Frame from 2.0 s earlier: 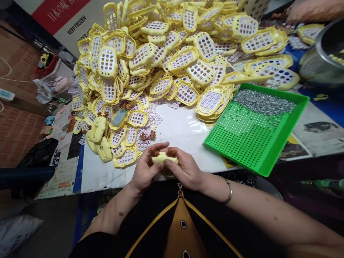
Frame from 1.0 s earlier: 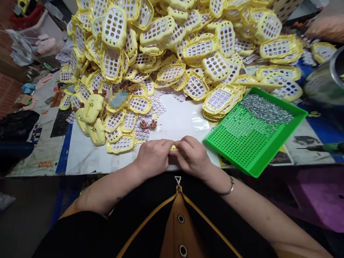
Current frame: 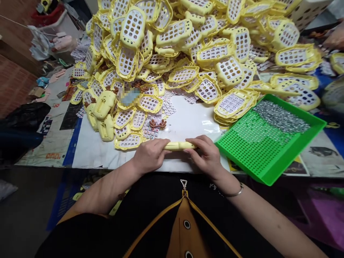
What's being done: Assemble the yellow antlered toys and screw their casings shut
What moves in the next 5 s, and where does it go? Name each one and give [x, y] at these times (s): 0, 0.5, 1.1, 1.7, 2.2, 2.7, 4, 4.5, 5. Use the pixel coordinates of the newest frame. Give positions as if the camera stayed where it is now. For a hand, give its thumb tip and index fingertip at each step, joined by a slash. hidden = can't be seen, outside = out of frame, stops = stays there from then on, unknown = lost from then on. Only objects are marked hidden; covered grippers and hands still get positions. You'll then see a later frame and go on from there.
yellow antlered toy: [178, 146] [173, 146] [179, 138] [172, 142] [183, 144] [215, 145] [243, 146] [241, 147] [247, 150]
left hand: [166, 148]/[169, 142] [165, 149]/[172, 141] [171, 143]/[171, 139] [171, 139]/[178, 135] [187, 143]/[191, 134] [223, 139]/[216, 134] [256, 137]/[251, 135] [261, 144]/[246, 137] [273, 149]/[255, 139]
right hand: [186, 147]/[185, 141] [170, 149]/[172, 142] [183, 143]/[185, 134] [171, 162]/[180, 160] [183, 160]/[189, 156] outside outside unknown

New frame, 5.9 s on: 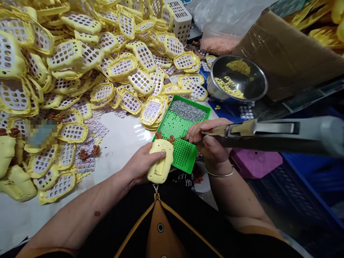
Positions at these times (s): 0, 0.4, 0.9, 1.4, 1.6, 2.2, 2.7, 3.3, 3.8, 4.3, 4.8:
yellow antlered toy: [160, 161] [160, 160] [160, 160] [160, 161] [161, 161] [162, 164] [162, 165] [156, 151] [148, 139] [151, 141] [151, 140]
grey electric screwdriver: [269, 134] [254, 129] [264, 131] [254, 128] [276, 145] [276, 161] [276, 182] [257, 128] [280, 156] [262, 179] [268, 199]
left hand: [169, 153]/[167, 146] [169, 153]/[167, 147] [169, 153]/[168, 146] [170, 153]/[167, 146] [170, 155]/[169, 148] [172, 159]/[169, 155] [173, 161]/[171, 157] [161, 143]/[158, 134] [151, 132]/[145, 126] [154, 133]/[148, 126] [154, 131]/[148, 126]
right hand: [205, 138]/[205, 128] [195, 137]/[194, 127] [206, 137]/[205, 127] [197, 135]/[197, 126] [230, 147]/[225, 133] [199, 171]/[195, 159] [211, 184]/[207, 171] [201, 133]/[201, 125] [232, 156]/[224, 145] [198, 184]/[196, 172] [215, 202]/[207, 185]

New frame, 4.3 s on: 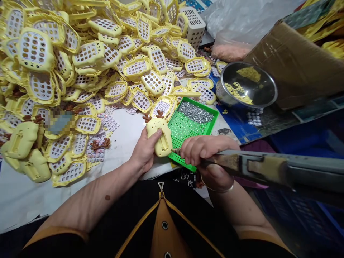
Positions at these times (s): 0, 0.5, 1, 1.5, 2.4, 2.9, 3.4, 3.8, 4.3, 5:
yellow antlered toy: [160, 137] [160, 136] [158, 135] [158, 135] [157, 140] [148, 153] [116, 226] [89, 219] hidden hidden
grey electric screwdriver: [266, 168] [271, 184] [257, 136] [258, 136] [229, 199] outside outside stops
yellow antlered casing with circuit board: [60, 124] [60, 124] [60, 124] [60, 124] [60, 124] [60, 124] [60, 124] [60, 124] [60, 124] [73, 190]
left hand: [163, 128]/[158, 123] [163, 127]/[158, 122] [161, 126]/[156, 121] [160, 126]/[156, 122] [158, 132]/[152, 127] [146, 145]/[142, 139] [105, 252]/[122, 202] [74, 246]/[74, 226] outside/[5, 227] [44, 186]/[60, 179]
right hand: [206, 171]/[206, 160] [223, 185]/[216, 169] [203, 138]/[201, 130] [204, 139]/[203, 131] [180, 201]/[177, 191] outside/[203, 254] outside/[146, 238] [105, 233]/[100, 209] [74, 163]/[76, 157] [73, 196]/[59, 201]

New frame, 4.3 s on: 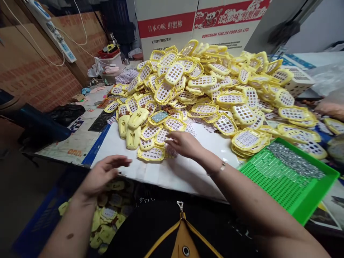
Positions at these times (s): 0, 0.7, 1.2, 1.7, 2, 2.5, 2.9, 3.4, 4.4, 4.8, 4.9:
yellow antlered casing with circuit board: [158, 118] [151, 162] [157, 168] [175, 160] [175, 164] [182, 173] [170, 155] [182, 155] [187, 171] stops
yellow front casing with white keypad: [247, 138] [247, 138] [249, 137] [207, 147] [200, 162] [211, 173] [213, 165] [199, 158] [207, 173] [204, 172] [204, 172]
left hand: [119, 170]/[124, 159] [149, 146]/[157, 148] [161, 156]/[167, 156] [178, 145]/[187, 147] [180, 147]/[191, 151] [191, 158]/[199, 162] [172, 140]/[184, 138] [203, 157]/[194, 139] [202, 159]/[198, 150] [206, 165]/[198, 156] [206, 167]/[197, 155]
right hand: [167, 142]/[165, 139] [165, 165]/[155, 162] [239, 144]/[235, 143] [213, 168]/[203, 165] [211, 182]/[206, 167] [222, 179]/[191, 164] [220, 173]/[202, 159] [195, 171]/[193, 152] [213, 184]/[191, 171] [196, 175]/[196, 177] [200, 174]/[199, 177]

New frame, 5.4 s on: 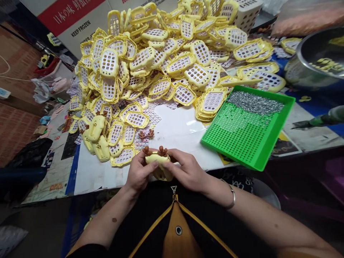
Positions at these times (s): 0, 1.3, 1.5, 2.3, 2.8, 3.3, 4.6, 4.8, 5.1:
yellow antlered casing with circuit board: [157, 162] [162, 169] [163, 169] [163, 166] [160, 163] [166, 171] [166, 170] [166, 166] [168, 167]
yellow front casing with white keypad: [160, 159] [163, 165] [164, 165] [165, 162] [162, 159] [168, 166] [169, 166] [169, 161] [170, 162]
left hand: [159, 161]/[159, 151] [168, 176]/[165, 163] [171, 175]/[168, 164] [173, 179]/[172, 159] [177, 176]/[171, 165] [178, 189]/[175, 161] [172, 186]/[178, 151] [172, 178]/[174, 153] [175, 181]/[178, 153]
right hand: [164, 162]/[162, 161] [167, 173]/[169, 174] [169, 174]/[170, 173] [171, 169]/[167, 167] [169, 162]/[166, 162] [173, 173]/[170, 173] [177, 173]/[167, 173] [176, 177]/[167, 158] [176, 174]/[169, 166]

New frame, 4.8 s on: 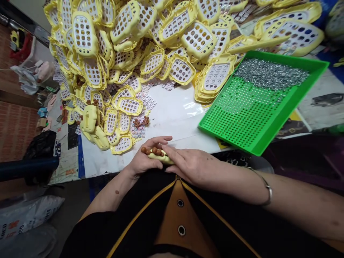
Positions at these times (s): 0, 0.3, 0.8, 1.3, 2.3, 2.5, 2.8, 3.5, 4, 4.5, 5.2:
yellow antlered casing with circuit board: [159, 157] [161, 158] [164, 162] [165, 151] [172, 148] [172, 145] [169, 147] [162, 146] [161, 144] [166, 156] [152, 147]
yellow front casing with white keypad: [161, 153] [162, 154] [165, 159] [165, 147] [171, 146] [172, 143] [168, 143] [162, 144] [160, 142] [166, 153] [153, 143]
left hand: [163, 170]/[166, 144] [166, 172]/[171, 143] [169, 185]/[178, 154] [163, 157]/[165, 143] [166, 152]/[172, 146] [167, 149]/[172, 143] [163, 151]/[165, 142] [157, 149]/[161, 141] [152, 150]/[154, 142] [161, 156]/[167, 148] [154, 150]/[154, 142]
right hand: [167, 168]/[160, 149] [168, 165]/[162, 156] [166, 170]/[170, 159] [169, 156]/[167, 150] [169, 149]/[171, 147] [169, 147]/[172, 147] [171, 149]/[171, 142] [166, 147]/[162, 140] [169, 144]/[164, 138] [163, 147]/[165, 148] [161, 150]/[158, 145]

